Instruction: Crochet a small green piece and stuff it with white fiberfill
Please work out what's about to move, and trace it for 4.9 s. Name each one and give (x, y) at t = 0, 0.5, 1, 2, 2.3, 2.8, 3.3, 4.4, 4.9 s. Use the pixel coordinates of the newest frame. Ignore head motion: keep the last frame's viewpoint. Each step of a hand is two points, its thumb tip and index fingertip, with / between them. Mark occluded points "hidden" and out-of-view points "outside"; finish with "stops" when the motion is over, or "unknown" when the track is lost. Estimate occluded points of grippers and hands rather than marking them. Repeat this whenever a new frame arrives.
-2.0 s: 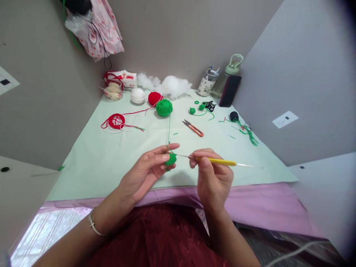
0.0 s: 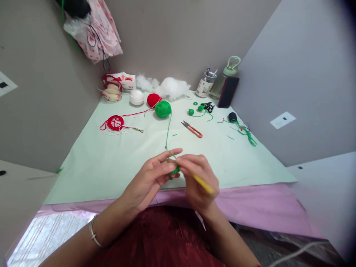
yellow-handled crochet hook: (202, 183) (209, 157) (215, 166) (219, 161) (211, 159) (214, 171) (215, 165) (212, 154) (191, 200)
small green crochet piece: (175, 168) (176, 166) (170, 165) (170, 159) (177, 166) (170, 165) (172, 167) (176, 168) (176, 167)
left hand: (178, 159)/(179, 147) (178, 164)/(180, 149) (176, 165)/(176, 151) (173, 157)/(178, 149) (179, 163)/(182, 150) (174, 167)/(177, 152) (176, 162)/(177, 147) (180, 168)/(180, 149) (181, 166)/(178, 144)
right hand: (186, 165)/(178, 161) (194, 155)/(186, 157) (194, 163)/(183, 162) (197, 158)/(188, 156) (193, 156)/(185, 157) (192, 166)/(181, 165) (196, 162)/(186, 162) (201, 153)/(191, 159) (183, 175)/(173, 170)

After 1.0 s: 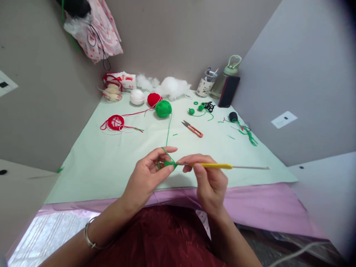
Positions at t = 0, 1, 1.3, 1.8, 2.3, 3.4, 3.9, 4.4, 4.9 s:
yellow-handled crochet hook: (215, 165) (219, 160) (211, 159) (215, 171) (215, 164) (212, 153) (191, 200) (207, 174) (207, 163)
small green crochet piece: (170, 165) (170, 159) (177, 166) (170, 165) (172, 167) (176, 168) stops
left hand: (176, 165)/(176, 151) (173, 157)/(178, 149) (179, 163)/(182, 150) (174, 167)/(177, 152) (176, 162)/(177, 146) (180, 168)/(180, 149) (181, 166)/(178, 144) (182, 165)/(178, 144) (179, 166)/(180, 149)
right hand: (194, 162)/(183, 162) (197, 157)/(188, 156) (193, 155)/(185, 156) (192, 166)/(181, 165) (196, 162)/(186, 162) (202, 153)/(191, 158) (183, 175)/(173, 169) (186, 167)/(177, 162) (191, 159)/(184, 158)

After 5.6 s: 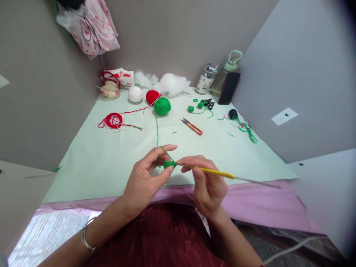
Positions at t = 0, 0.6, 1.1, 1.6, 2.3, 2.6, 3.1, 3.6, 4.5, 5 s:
yellow-handled crochet hook: (215, 172) (207, 165) (209, 161) (209, 153) (210, 159) (202, 173) (200, 168) (209, 157) (204, 162) (209, 155)
small green crochet piece: (169, 164) (173, 166) (172, 165) (171, 165) (171, 165) (174, 167) (176, 170) (170, 166) (174, 169) (169, 164)
left hand: (174, 165)/(176, 149) (178, 163)/(177, 146) (174, 159)/(176, 147) (177, 164)/(177, 148) (175, 161)/(175, 144) (179, 163)/(178, 147) (177, 165)/(177, 149) (170, 159)/(174, 147) (179, 168)/(178, 149) (174, 164)/(173, 148)
right hand: (192, 169)/(182, 164) (189, 160)/(180, 158) (193, 159)/(185, 157) (198, 152)/(187, 157) (194, 159)/(183, 159) (182, 165)/(174, 160) (180, 166)/(172, 160) (197, 155)/(190, 156) (188, 159)/(181, 159) (196, 155)/(186, 159)

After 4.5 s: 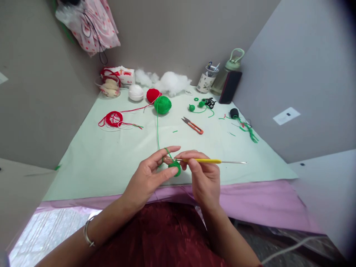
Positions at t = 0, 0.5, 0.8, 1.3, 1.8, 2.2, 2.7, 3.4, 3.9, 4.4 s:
yellow-handled crochet hook: (206, 161) (211, 154) (195, 195) (207, 163) (204, 156) (214, 157) (213, 154) (207, 162) (212, 156) hidden
small green crochet piece: (175, 168) (170, 163) (170, 163) (173, 164) (173, 164) (176, 169) (170, 165) (174, 167) (165, 157) hidden
left hand: (180, 167)/(180, 148) (175, 163)/(175, 147) (176, 163)/(173, 143) (178, 162)/(177, 145) (175, 159)/(175, 146) (179, 170)/(178, 143) (173, 161)/(172, 144) (175, 161)/(174, 143) (170, 154)/(172, 145) unknown
right hand: (189, 158)/(182, 158) (198, 154)/(187, 157) (179, 173)/(169, 168) (186, 159)/(178, 157) (191, 154)/(183, 155) (204, 157)/(193, 159) (199, 153)/(187, 157) (191, 158)/(183, 158) (192, 153)/(185, 152) unknown

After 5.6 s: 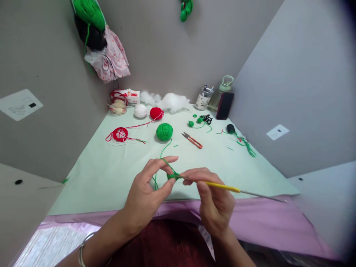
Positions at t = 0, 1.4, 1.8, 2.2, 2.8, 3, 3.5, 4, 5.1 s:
yellow-handled crochet hook: (221, 186) (207, 176) (205, 195) (212, 186) (208, 165) (210, 165) (208, 203) (218, 178) (205, 191)
left hand: (175, 177)/(178, 160) (181, 177)/(181, 159) (178, 169)/(179, 158) (178, 168)/(177, 156) (178, 174)/(179, 161) (176, 175)/(179, 161) (178, 176)/(176, 161) (177, 172)/(179, 159) (181, 173)/(177, 153)
right hand: (198, 180)/(187, 177) (194, 170)/(186, 171) (187, 179)/(179, 173) (189, 176)/(182, 172) (200, 163)/(191, 167) (200, 165)/(191, 169) (188, 188)/(180, 180) (201, 174)/(192, 174) (185, 178)/(179, 174)

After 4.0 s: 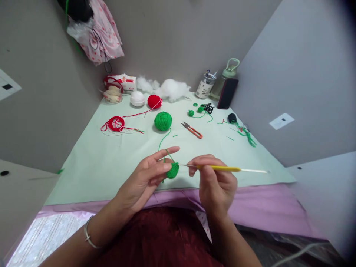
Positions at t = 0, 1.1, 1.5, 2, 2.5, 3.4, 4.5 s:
yellow-handled crochet hook: (220, 168) (206, 181) (190, 199) (206, 165) (209, 155) (210, 185) (207, 157)
left hand: (176, 162)/(179, 149) (181, 163)/(176, 142) (183, 166)/(176, 143) (181, 168)/(183, 151) (180, 173)/(182, 153) (175, 167)/(177, 153) (173, 174)/(185, 154)
right hand: (202, 164)/(192, 163) (185, 168)/(178, 164) (180, 173)/(174, 165) (190, 161)/(184, 161) (202, 155)/(193, 159) (187, 175)/(177, 169) (200, 156)/(191, 161)

